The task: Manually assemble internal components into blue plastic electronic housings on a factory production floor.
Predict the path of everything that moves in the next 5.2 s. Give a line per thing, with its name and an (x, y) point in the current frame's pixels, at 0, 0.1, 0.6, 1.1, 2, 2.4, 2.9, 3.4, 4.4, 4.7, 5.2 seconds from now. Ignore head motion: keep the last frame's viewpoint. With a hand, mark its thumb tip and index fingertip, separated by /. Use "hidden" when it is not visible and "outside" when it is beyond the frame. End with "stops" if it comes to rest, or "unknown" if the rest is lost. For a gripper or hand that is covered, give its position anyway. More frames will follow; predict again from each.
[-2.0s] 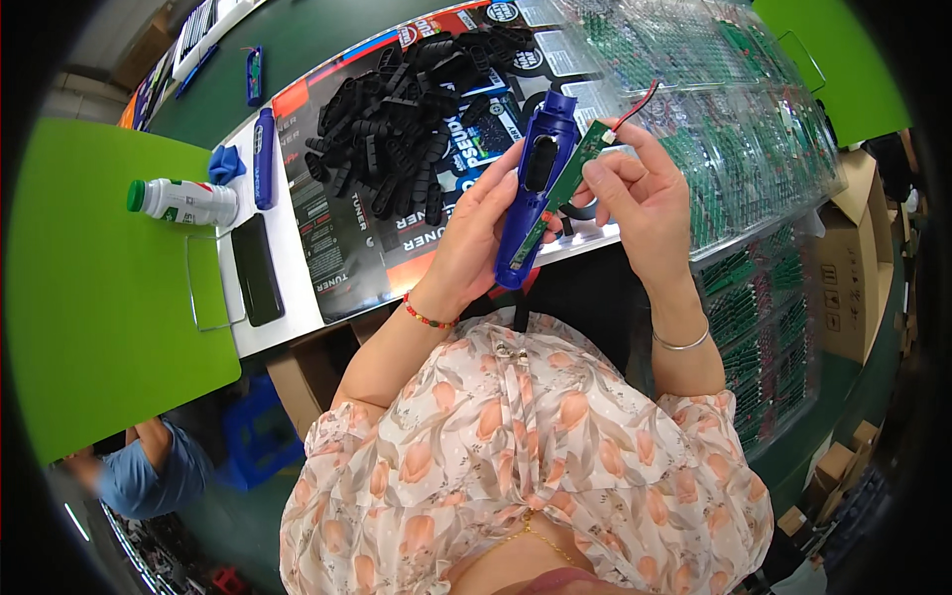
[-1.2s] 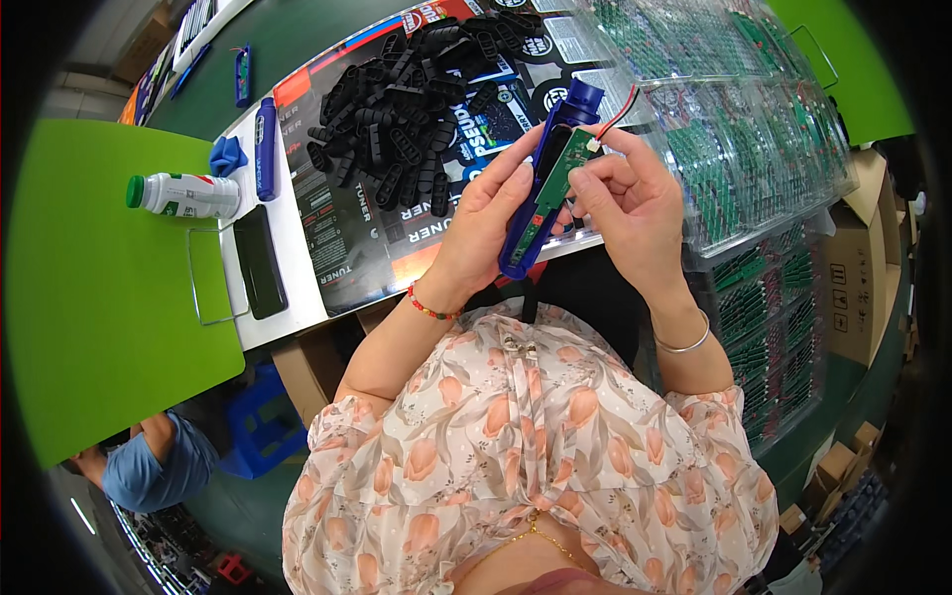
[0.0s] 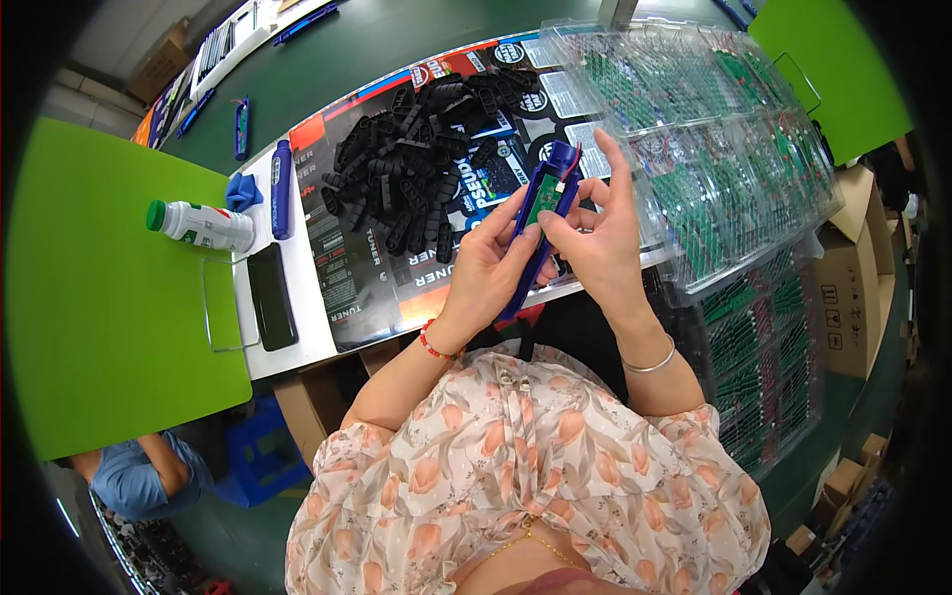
blue plastic housing: (537, 226) (533, 226) (347, 58) (345, 52) (306, 74) stops
blue plastic housing: (281, 189) (281, 189) (281, 189) (281, 189) (363, 199) (483, 240) (500, 245) (515, 250) (538, 219) (557, 228) (552, 229)
green circuit board with wires: (538, 217) (535, 217) (346, 52) (345, 46) (306, 74) stops
green circuit board with wires: hidden hidden hidden hidden hidden hidden hidden hidden (795, 118) (669, 191) (587, 235)
black button insert: hidden hidden hidden hidden (480, 146) (514, 184) (502, 221) (526, 219) (546, 196) (566, 202) (563, 204)
left hand: (536, 231)/(531, 183) (532, 230)/(527, 183) (353, 56)/(346, 43) (350, 52)/(336, 51) (333, 154)/(349, 136) (458, 206)/(480, 183) (481, 211)/(497, 184) (503, 213)/(516, 189) (531, 191)/(555, 185) (543, 202)/(558, 176) (538, 205)/(554, 173)
right hand: (548, 217)/(598, 137) (543, 216)/(591, 136) (534, 214)/(556, 163) (544, 233)/(543, 199) (488, 154)/(502, 140) (518, 194)/(514, 178) (514, 220)/(513, 201) (532, 226)/(535, 211) (789, 129)/(801, 114) (697, 178)/(697, 145) (611, 214)/(613, 174)

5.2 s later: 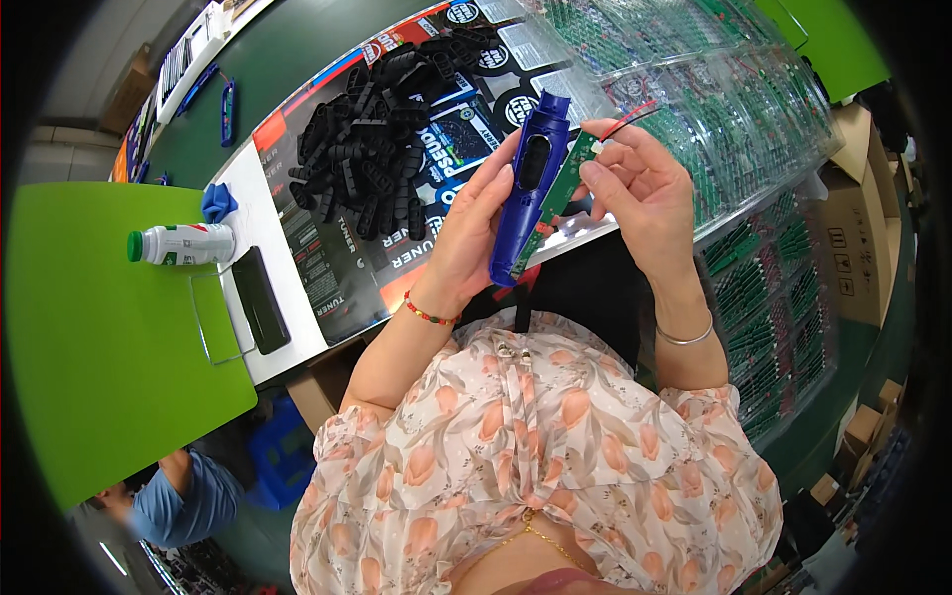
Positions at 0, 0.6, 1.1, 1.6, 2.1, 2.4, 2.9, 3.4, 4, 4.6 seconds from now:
blue plastic housing: (528, 190) (531, 191) (529, 194) (527, 199) (526, 201) (524, 197) (514, 196) (512, 187) (440, 120) (293, 44)
green circuit board with wires: (561, 193) (542, 200) (536, 202) (532, 204) (523, 207) (522, 202) (513, 202) (512, 178) (439, 107) (292, 38)
left hand: (505, 168)/(521, 130) (514, 175)/(527, 134) (513, 177)/(529, 137) (509, 180)/(528, 143) (506, 180)/(537, 147) (504, 177)/(531, 146) (499, 178)/(519, 145) (521, 193)/(509, 142) (448, 139)/(435, 95) (289, 51)/(285, 43)
right hand: (585, 167)/(583, 123) (573, 170)/(564, 136) (567, 173)/(558, 138) (564, 172)/(557, 142) (555, 177)/(548, 142) (556, 173)/(549, 144) (545, 172)/(538, 140) (537, 170)/(586, 89) (510, 162)/(547, 98) (793, 119)/(794, 108)

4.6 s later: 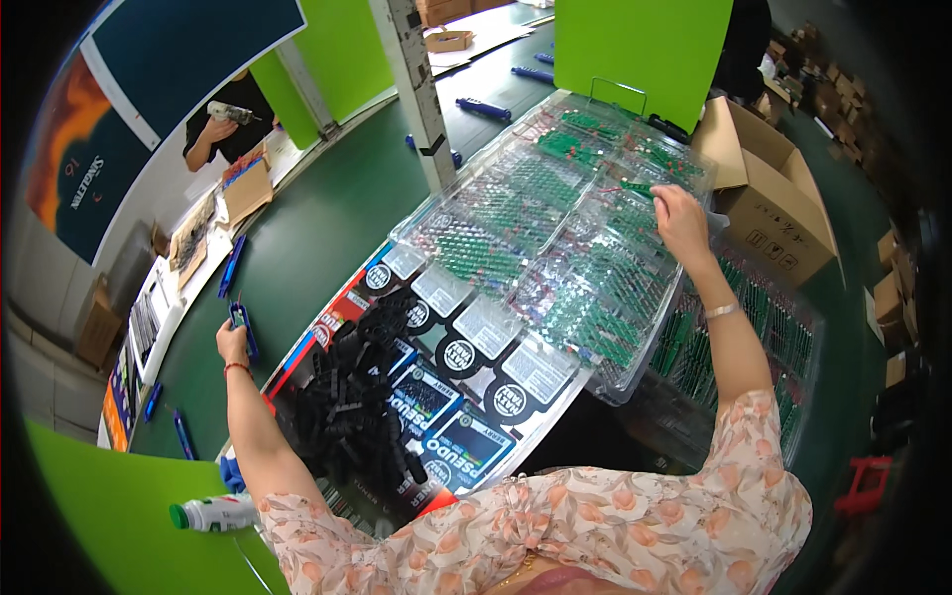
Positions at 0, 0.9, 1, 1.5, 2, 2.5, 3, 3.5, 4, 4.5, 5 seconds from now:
blue plastic housing: (244, 330) (192, 423) stops
green circuit board with wires: (241, 324) (192, 423) stops
bunch of green circuit boards: (640, 189) (642, 153) (639, 156) (645, 129) (456, 245) (452, 256) stops
bunch of green circuit boards: (570, 147) (570, 147) (570, 147) (570, 147) (570, 147) (559, 134) (564, 119) (567, 120) (574, 112) (488, 191) (472, 243)
left hand: (238, 327)/(232, 317) (273, 410)/(262, 392) (300, 440)/(290, 423) (360, 470)/(355, 454) (435, 443)/(435, 428) (436, 456)/(436, 444) (441, 464)/(442, 452) (440, 467)/(441, 456) (442, 467)/(444, 455) (443, 447)/(445, 434) (326, 330)/(331, 320)
right hand: (655, 202)/(652, 192) (653, 166)/(658, 151) (652, 175)/(658, 157) (650, 150)/(657, 142) (477, 253)/(480, 245) (533, 149)/(538, 140) (568, 130)/(573, 121) (576, 135)/(586, 122) (583, 125)/(586, 117) (513, 203)/(513, 196) (412, 283)/(406, 267)

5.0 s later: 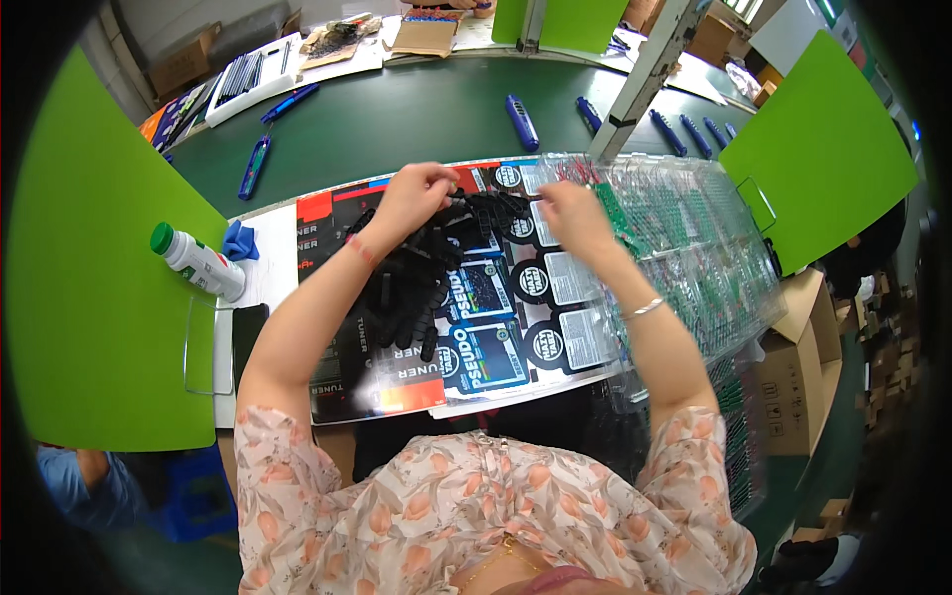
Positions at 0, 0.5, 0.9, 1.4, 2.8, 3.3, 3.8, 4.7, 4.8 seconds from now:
blue plastic housing: (521, 122) (511, 121) (484, 112) (480, 326) (470, 342) (479, 342) (481, 352) (479, 360) (477, 361)
green circuit board with wires: hidden hidden hidden hidden (595, 229) (524, 347) (487, 368) (474, 369) (474, 368)
black button insert: hidden hidden (535, 234) (510, 304) (474, 322) (484, 318) (489, 325) hidden hidden
left hand: (448, 182)/(457, 179) (530, 137)/(527, 125) (482, 121)/(480, 95) (483, 340)/(479, 289) (453, 329)/(468, 305) (462, 331)/(476, 304) (464, 336)/(479, 310) (465, 345)/(481, 317) (463, 345)/(479, 317)
right hand: (546, 204)/(550, 189) (525, 253)/(511, 221) (534, 253)/(532, 220) (514, 301)/(521, 280) (606, 213)/(607, 209) (567, 307)/(574, 272) (516, 337)/(519, 307) (499, 337)/(498, 312) (501, 337)/(499, 313)

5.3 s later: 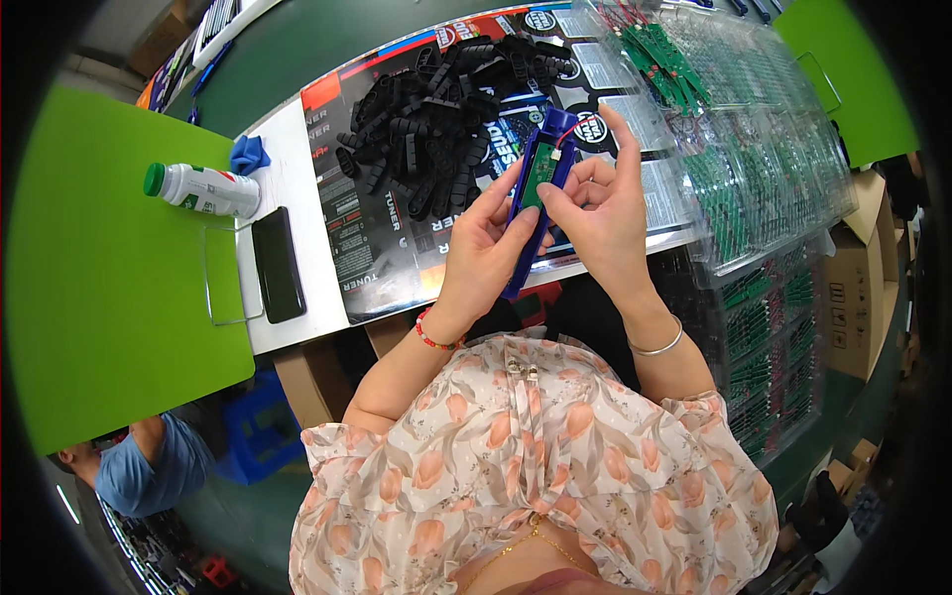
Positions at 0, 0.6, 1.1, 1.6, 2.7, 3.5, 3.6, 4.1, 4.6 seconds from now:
blue plastic housing: (535, 202) (338, 26) (322, 18) (233, 83) stops
blue plastic housing: outside outside outside outside (575, 188) (583, 225) (568, 220) (553, 230) (541, 250)
green circuit board with wires: (535, 193) (337, 18) (321, 11) (233, 83) stops
black button insert: hidden hidden hidden (489, 119) (552, 157) (557, 184) (545, 185) (525, 181) (514, 172)
left hand: (534, 214)/(521, 161) (343, 56)/(330, 35) (321, 39)/(320, 30) outside (554, 207)/(536, 138) (554, 209)/(542, 165) (547, 206)/(537, 163) (530, 203)/(522, 162) (509, 190)/(513, 154)
right hand: (550, 188)/(599, 114) (556, 184)/(559, 157) (550, 184)/(547, 169) (503, 131)/(499, 107) (566, 153)/(567, 133) (564, 183)/(591, 127) (583, 148)/(599, 107) (660, 40)/(656, 41) (688, 14)/outside

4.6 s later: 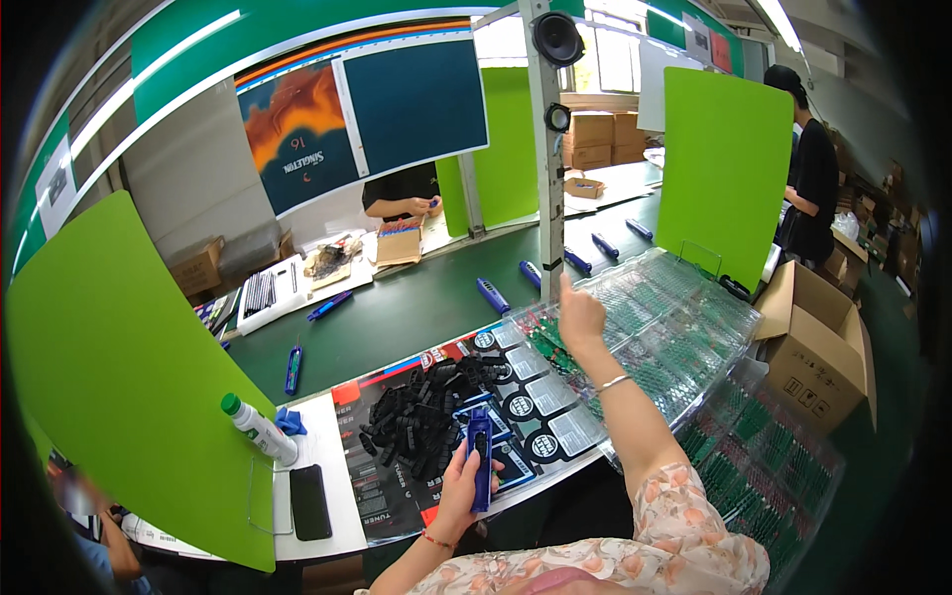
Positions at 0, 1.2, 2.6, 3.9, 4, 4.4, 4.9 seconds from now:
blue plastic housing: (479, 458) (492, 444) (403, 374) (350, 346) stops
blue plastic housing: (492, 295) (492, 295) (492, 295) (440, 324) (440, 321) (433, 310) (489, 428)
green circuit board with wires: hidden (503, 452) (401, 370) (350, 346) stops
black button insert: (480, 443) (497, 433) hidden hidden hidden hidden hidden
black button insert: hidden hidden hidden (511, 413) (502, 412) (526, 403) (490, 408)
left hand: (478, 454)/(479, 433) (477, 440)/(489, 421) (410, 372)/(401, 350) (439, 317)/(439, 309) (438, 319)/(441, 311) (438, 319)/(430, 303) (483, 435)/(480, 407)
right hand: (573, 299)/(572, 287) (518, 427)/(517, 411) (513, 435)/(513, 410) (512, 415)/(513, 404) (506, 416)/(508, 404) (528, 404)/(530, 394) (498, 400)/(497, 389)

